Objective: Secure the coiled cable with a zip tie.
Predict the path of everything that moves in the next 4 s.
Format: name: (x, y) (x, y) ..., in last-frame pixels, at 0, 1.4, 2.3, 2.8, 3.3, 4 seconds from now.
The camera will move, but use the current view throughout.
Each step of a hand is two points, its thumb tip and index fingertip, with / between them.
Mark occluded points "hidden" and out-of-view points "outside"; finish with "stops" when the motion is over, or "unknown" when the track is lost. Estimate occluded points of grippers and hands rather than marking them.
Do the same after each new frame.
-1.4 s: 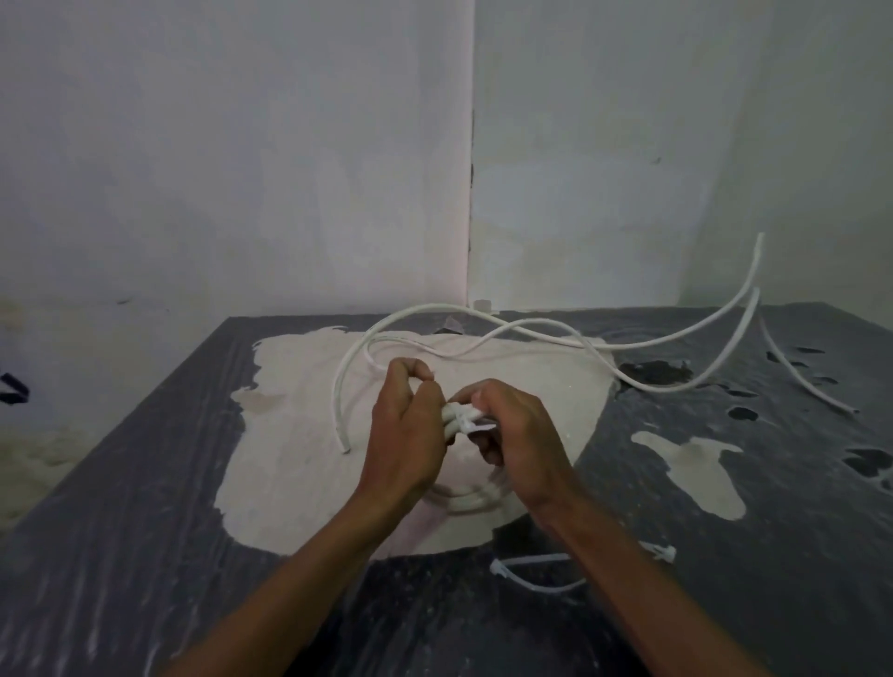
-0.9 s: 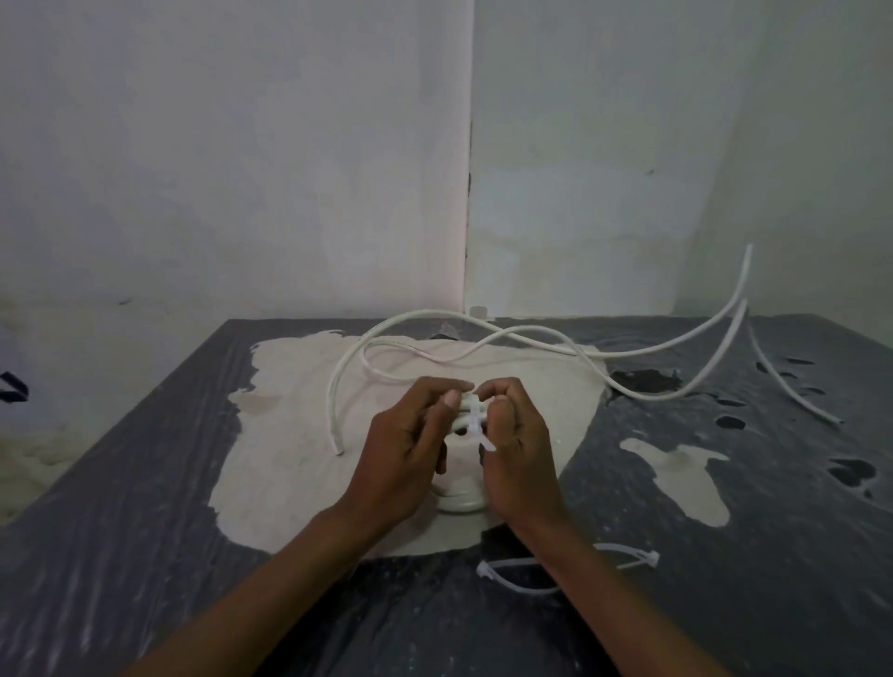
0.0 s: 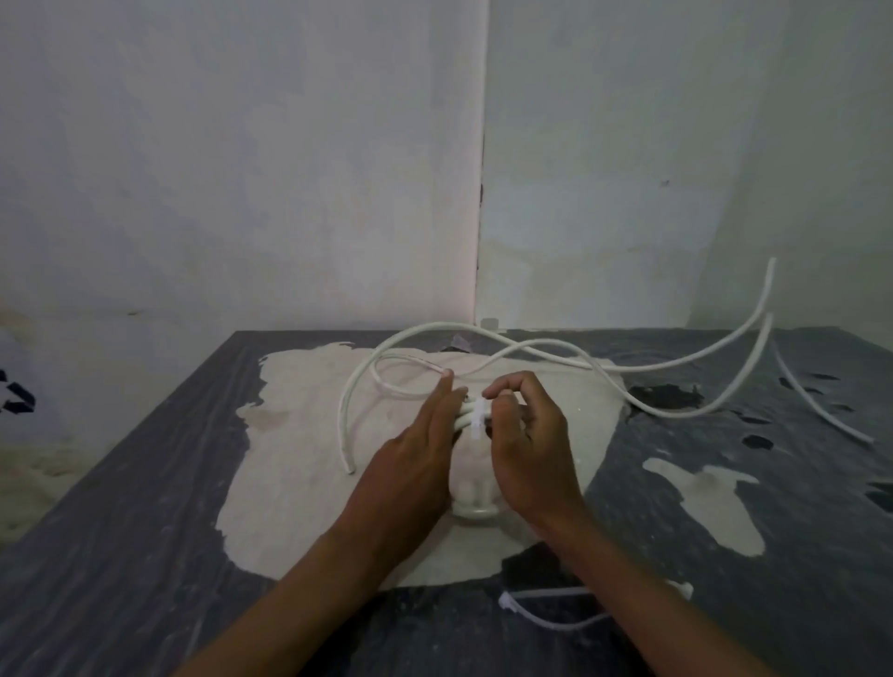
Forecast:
coiled white cable: (472, 463) (469, 460) (472, 472) (469, 472) (463, 469) (455, 475)
white zip tie: (477, 416) (474, 420) (479, 425) (481, 427) (468, 436) (458, 468)
left hand: (487, 450)/(459, 369) (467, 433)/(469, 389) (484, 434)/(484, 400) (483, 453)/(481, 408) (463, 450)/(467, 418) (465, 464)/(447, 417)
right hand: (501, 389)/(485, 394) (500, 391)/(489, 420) (503, 395)/(494, 431) (488, 409)/(489, 470) (464, 452)/(469, 504) (453, 440)/(439, 481)

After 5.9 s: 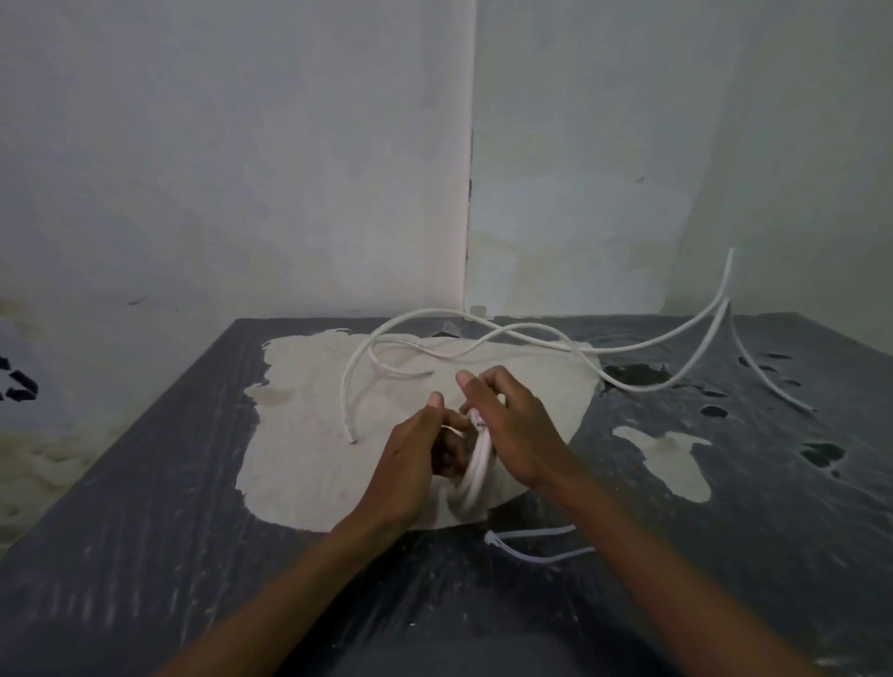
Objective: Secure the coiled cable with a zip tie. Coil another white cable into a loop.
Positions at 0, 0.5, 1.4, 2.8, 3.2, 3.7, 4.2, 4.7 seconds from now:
coiled white cable: (473, 463) (443, 453) (429, 428) (290, 362) (293, 373) stops
white zip tie: (477, 420) (449, 421) (436, 398) (296, 346) (298, 350) stops
thick white cable: (502, 329) (502, 329) (502, 329) (469, 306) (520, 330) (563, 254) (584, 279) (502, 261)
left hand: (432, 397)/(472, 429) (405, 389)/(423, 445) (377, 366)/(399, 423) (249, 351)/(262, 362) (287, 315)/(290, 320) (438, 192)/(458, 217) (443, 201)/(442, 245) (371, 194)/(395, 241)
right hand: (461, 372)/(467, 403) (459, 366)/(451, 416) (458, 349)/(443, 387) (368, 344)/(356, 341) (404, 290)/(377, 280) (496, 180)/(491, 173) (543, 212)/(540, 210) (486, 225)/(466, 227)

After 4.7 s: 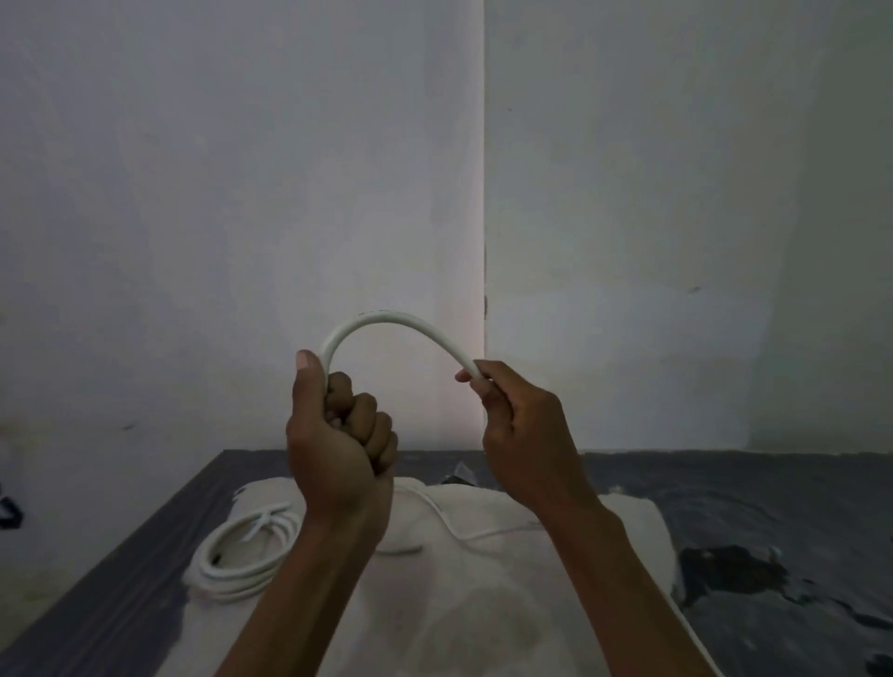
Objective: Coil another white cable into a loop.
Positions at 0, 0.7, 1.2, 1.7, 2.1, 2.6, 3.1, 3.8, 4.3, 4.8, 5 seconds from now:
thick white cable: (509, 412) (529, 410) (563, 403) (626, 506) outside outside outside hidden (404, 528) (449, 458) (558, 527)
long wavy white cable: (530, 526) (530, 526) (530, 526) (530, 526) (530, 526) outside hidden outside (768, 654) outside outside
left hand: (307, 354)/(332, 422) (319, 385)/(356, 447) (318, 373)/(354, 436) (270, 420)/(280, 530) (334, 462)/(382, 645) (443, 494)/outside (323, 428)/outside (111, 300)/(250, 576) outside outside/(16, 537) (140, 401)/(155, 560)
right hand: (479, 375)/(457, 373) (490, 374)/(487, 349) (501, 353)/(494, 327) (540, 439)/(543, 400) (696, 602)/(684, 534) (852, 674)/(841, 651) outside outside (676, 562)/(682, 554) (690, 537)/(662, 508) (582, 538)/(592, 516)

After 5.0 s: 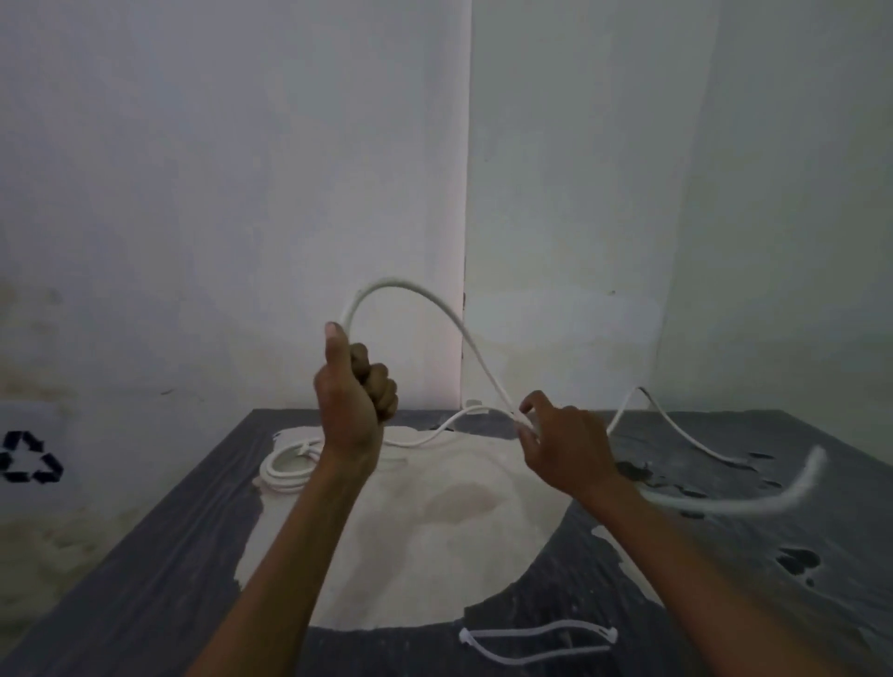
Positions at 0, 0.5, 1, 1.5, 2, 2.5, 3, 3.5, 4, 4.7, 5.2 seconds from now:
thick white cable: (504, 394) (527, 394) (459, 493) (487, 440) (495, 453) (480, 377) (452, 408) (481, 480) (507, 485) (501, 452) (487, 425)
left hand: (330, 325)/(349, 381) (380, 370)/(397, 401) (412, 387)/(422, 421) (481, 447)/(483, 461) (500, 432)/(494, 470) (410, 350)/(404, 390) (404, 356)/(414, 389) (486, 417)/(498, 451) (501, 437)/(514, 482) (479, 379)/(484, 437) (448, 371)/(469, 423)
right hand: (520, 424)/(527, 414) (502, 396)/(504, 368) (461, 496)/(477, 493) (453, 452)/(484, 445) (478, 422)/(509, 431) (541, 435)/(526, 427) (507, 493)/(514, 487) (475, 486)/(482, 485) (494, 435)/(500, 436) (523, 390)/(492, 448) (513, 384)/(485, 409)

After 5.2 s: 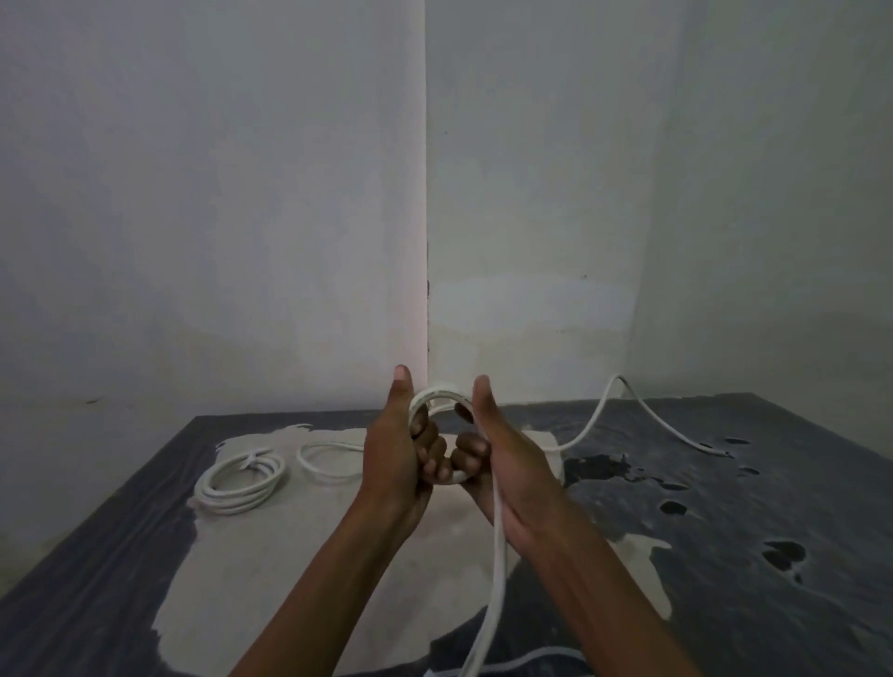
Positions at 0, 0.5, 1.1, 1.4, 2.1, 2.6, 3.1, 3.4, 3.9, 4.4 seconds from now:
thick white cable: (446, 436) (443, 447) (496, 466) (417, 466) (434, 509) (461, 539) (443, 530) (431, 545) (408, 543) (406, 528)
left hand: (400, 373)/(425, 435) (394, 401)/(429, 449) (429, 456)/(439, 435) (366, 429)/(384, 411) (434, 481)/(429, 465) (462, 513)/(467, 475) (449, 496)/(451, 520) (421, 473)/(427, 526) (386, 468)/(399, 524) (380, 464)/(396, 506)
right hand: (475, 386)/(445, 416) (465, 401)/(453, 428) (533, 430)/(515, 455) (453, 423)/(443, 475) (428, 447)/(439, 493) (437, 456)/(436, 505) (459, 463)/(451, 480) (440, 464)/(415, 479) (408, 492)/(401, 468) (392, 475)/(385, 463)

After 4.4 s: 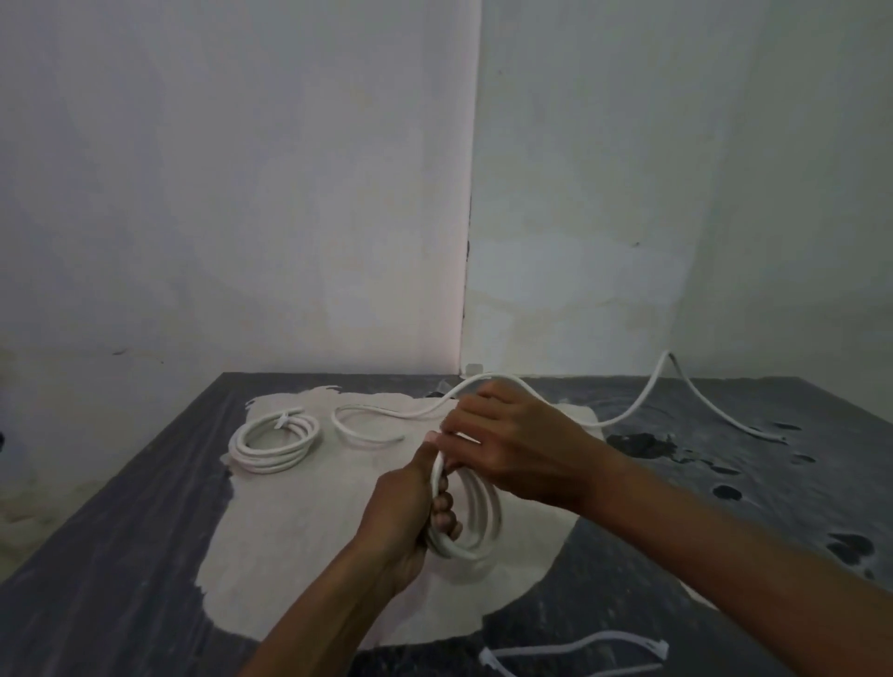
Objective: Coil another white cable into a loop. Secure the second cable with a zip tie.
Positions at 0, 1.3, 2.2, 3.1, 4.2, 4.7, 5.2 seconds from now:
thick white cable: (463, 505) (458, 511) (432, 492) (433, 489) (491, 534) (487, 542) (487, 532)
white zip tie: (576, 645) (578, 644) (518, 432) (510, 462) (536, 469) (486, 487) (488, 468)
left hand: (434, 435)/(454, 481) (445, 439)/(444, 493) (408, 434)/(410, 480) (402, 427)/(404, 485) (486, 471)/(491, 534) (472, 461)/(491, 523) (514, 511)/(498, 497)
right hand: (449, 447)/(440, 434) (518, 656)/(510, 615) (520, 425)/(509, 425) (508, 478)/(493, 440) (499, 453)/(487, 466) (494, 462)/(490, 510) (510, 453)/(492, 499)

